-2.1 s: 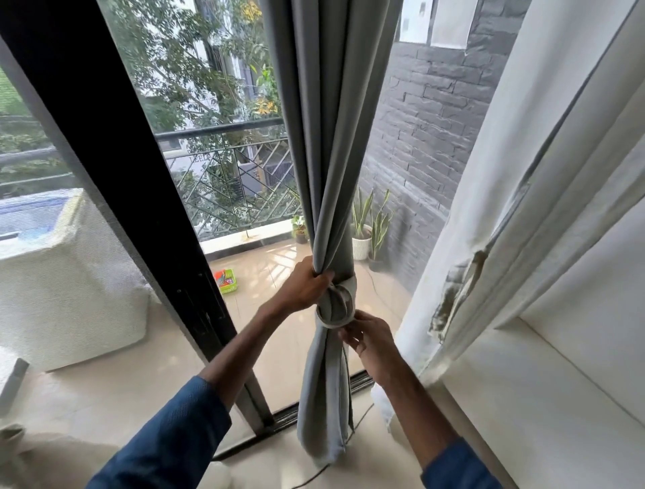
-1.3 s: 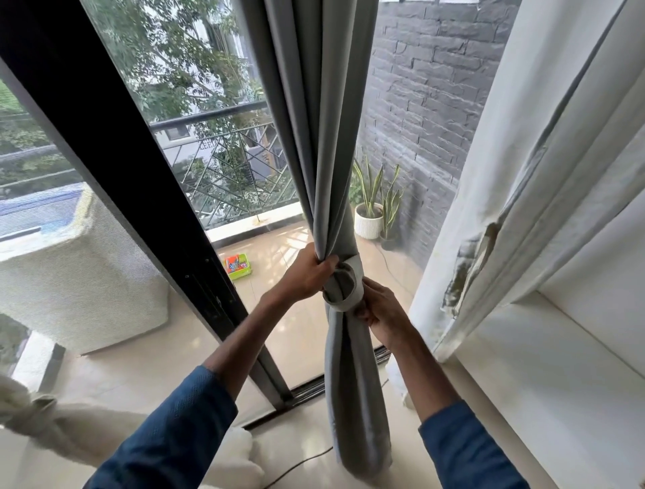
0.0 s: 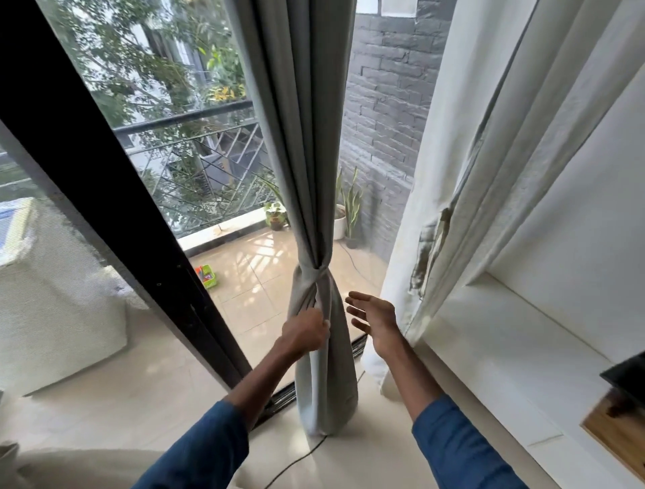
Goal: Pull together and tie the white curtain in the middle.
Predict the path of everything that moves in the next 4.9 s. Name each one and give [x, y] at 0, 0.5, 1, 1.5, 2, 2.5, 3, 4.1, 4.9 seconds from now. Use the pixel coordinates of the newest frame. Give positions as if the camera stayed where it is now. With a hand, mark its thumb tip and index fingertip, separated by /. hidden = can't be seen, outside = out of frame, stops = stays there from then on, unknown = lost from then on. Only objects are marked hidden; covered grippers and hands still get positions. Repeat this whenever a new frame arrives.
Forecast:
white sheer curtain: [479, 166] [479, 166] [479, 166] [479, 166] outside outside outside outside outside
left hand: [326, 318]/[318, 329] [401, 264]/[403, 257] [527, 106]/[523, 80] outside unknown
right hand: [353, 302]/[349, 295] [424, 268]/[418, 260] [557, 113]/[543, 109] outside outside unknown

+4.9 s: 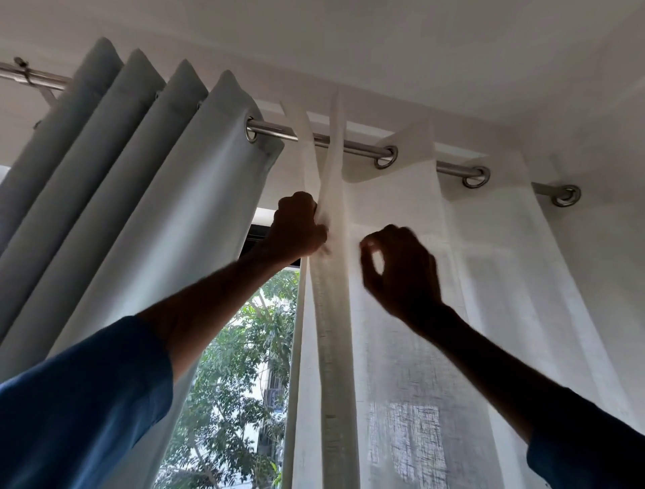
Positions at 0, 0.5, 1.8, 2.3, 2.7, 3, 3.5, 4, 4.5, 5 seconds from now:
white sheer curtain: [393, 338] [392, 315] [373, 322] [387, 371] [384, 426] [388, 421] [420, 363] [395, 372] [371, 375] [369, 378]
left hand: [324, 231]/[312, 223] [307, 227]/[316, 219] [302, 235]/[317, 229] [325, 266]/[339, 257] [339, 293]/[321, 325] [348, 300]/[329, 318] [339, 295]/[338, 314] [329, 296]/[319, 305] [318, 295]/[310, 281] [328, 298]/[343, 288]
right hand: [366, 243]/[370, 247] [421, 237]/[428, 235] [357, 198]/[351, 196] [362, 302]/[365, 303] [334, 347]/[334, 341] [336, 354]/[337, 359] [458, 287]/[521, 284] [404, 277]/[408, 279] [360, 282]/[366, 284] [382, 299]/[397, 275]

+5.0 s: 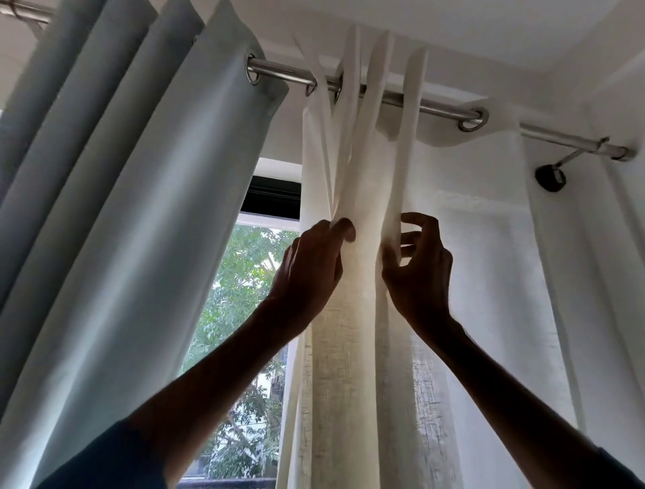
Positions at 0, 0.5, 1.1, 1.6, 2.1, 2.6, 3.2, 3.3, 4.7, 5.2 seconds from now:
white sheer curtain: [373, 323] [374, 349] [399, 329] [386, 308] [341, 312] [353, 416] outside outside outside outside
left hand: [333, 240]/[349, 231] [341, 231]/[346, 248] [359, 239]/[337, 251] [349, 237]/[331, 249] [326, 231]/[313, 241] [356, 331]/[354, 320] outside outside outside outside
right hand: [388, 244]/[404, 220] [337, 240]/[341, 258] [423, 241]/[451, 224] [441, 241]/[437, 245] [370, 253]/[363, 252] [380, 347]/[366, 351] outside outside outside outside

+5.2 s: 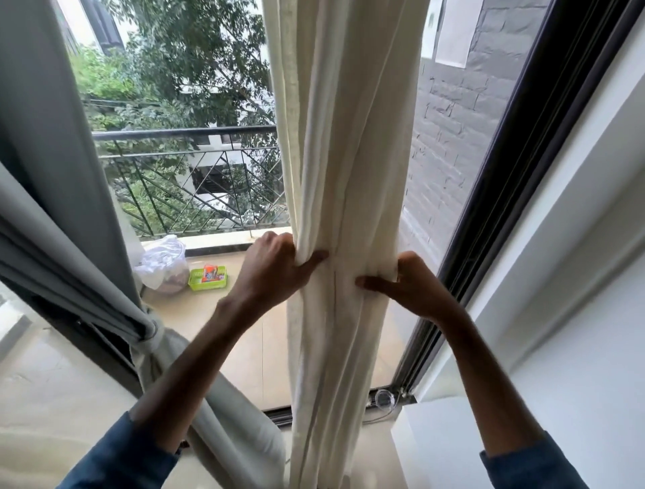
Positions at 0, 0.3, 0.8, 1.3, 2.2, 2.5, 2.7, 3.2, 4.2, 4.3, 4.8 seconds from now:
white sheer curtain: [345, 222] [350, 230] [349, 229] [349, 235] [352, 236] [344, 235] [348, 235] [350, 238] [339, 253] [340, 257] [350, 248]
left hand: [329, 247]/[289, 256] [336, 247]/[313, 258] [339, 268]/[325, 272] [362, 298]/[348, 293] [335, 328]/[341, 317] [355, 314]/[359, 318] [341, 306]/[357, 306] [375, 319]/[361, 291] [346, 321]/[346, 312] [341, 321]/[346, 313] [337, 321]/[341, 287]
right hand: [360, 280]/[364, 279] [360, 258]/[367, 275] [327, 318]/[332, 278] [357, 314]/[349, 307] [372, 303]/[367, 301] [363, 303]/[358, 303] [364, 303]/[360, 307] [355, 329]/[354, 333] [371, 331]/[368, 328] [375, 331]/[372, 326] [340, 314]/[353, 312]

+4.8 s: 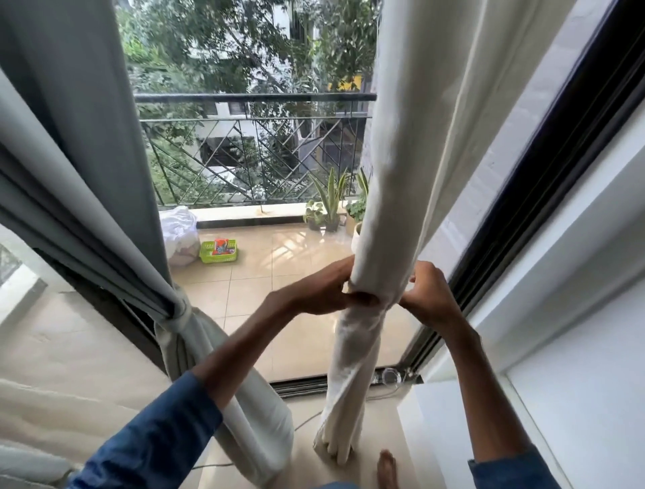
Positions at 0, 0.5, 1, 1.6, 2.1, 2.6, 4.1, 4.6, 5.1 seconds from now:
white sheer curtain: [393, 222] [381, 225] [384, 228] [385, 225] [391, 227] [380, 226] [350, 234] [359, 234] [361, 240]
left hand: [376, 297]/[380, 263] [368, 277]/[362, 267] [372, 291]/[359, 267] [358, 234]/[343, 278] [347, 267]/[344, 273] [299, 276]/[315, 276] [358, 288]/[355, 278] [353, 282]/[355, 278] [347, 299]/[352, 287]
right hand: [379, 290]/[394, 288] [377, 296]/[365, 288] [375, 290]/[366, 297] [374, 283]/[369, 302] [381, 274]/[380, 274] [374, 268]/[378, 288] [358, 291]/[355, 294] [380, 304]/[373, 304] [385, 312]/[382, 308]

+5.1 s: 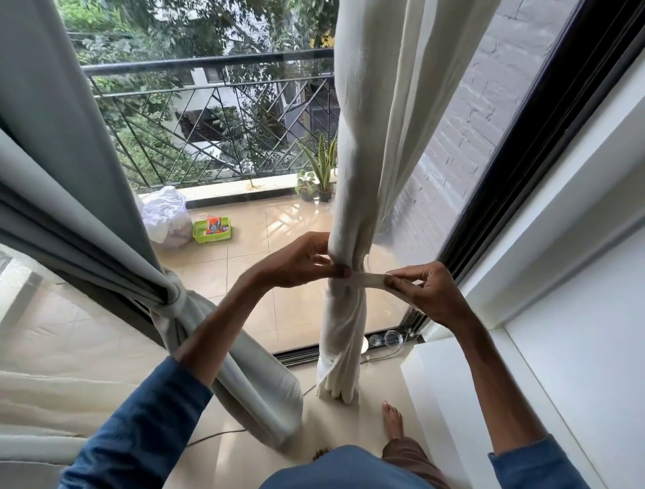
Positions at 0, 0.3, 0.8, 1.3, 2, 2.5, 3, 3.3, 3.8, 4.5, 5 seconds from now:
white sheer curtain: [358, 207] [369, 205] [390, 206] [372, 201] [353, 187] [338, 187] [336, 188] [340, 195] [343, 197] [351, 200] [363, 199]
left hand: [348, 269]/[352, 257] [351, 278]/[360, 263] [365, 286]/[372, 274] [352, 268]/[348, 264] [341, 240]/[335, 237] [329, 235]/[332, 232] [328, 236]/[335, 232] [322, 253]/[330, 267] [343, 256]/[323, 240] [345, 249]/[346, 252] [359, 232]/[340, 260]
right hand: [388, 279]/[384, 275] [375, 269]/[373, 263] [349, 274]/[356, 243] [357, 273]/[349, 279] [319, 309]/[344, 261] [360, 272]/[360, 264] [367, 272]/[367, 254] [379, 257]/[372, 254] [367, 260]/[357, 256] [364, 280]/[357, 277] [366, 259]/[367, 248]

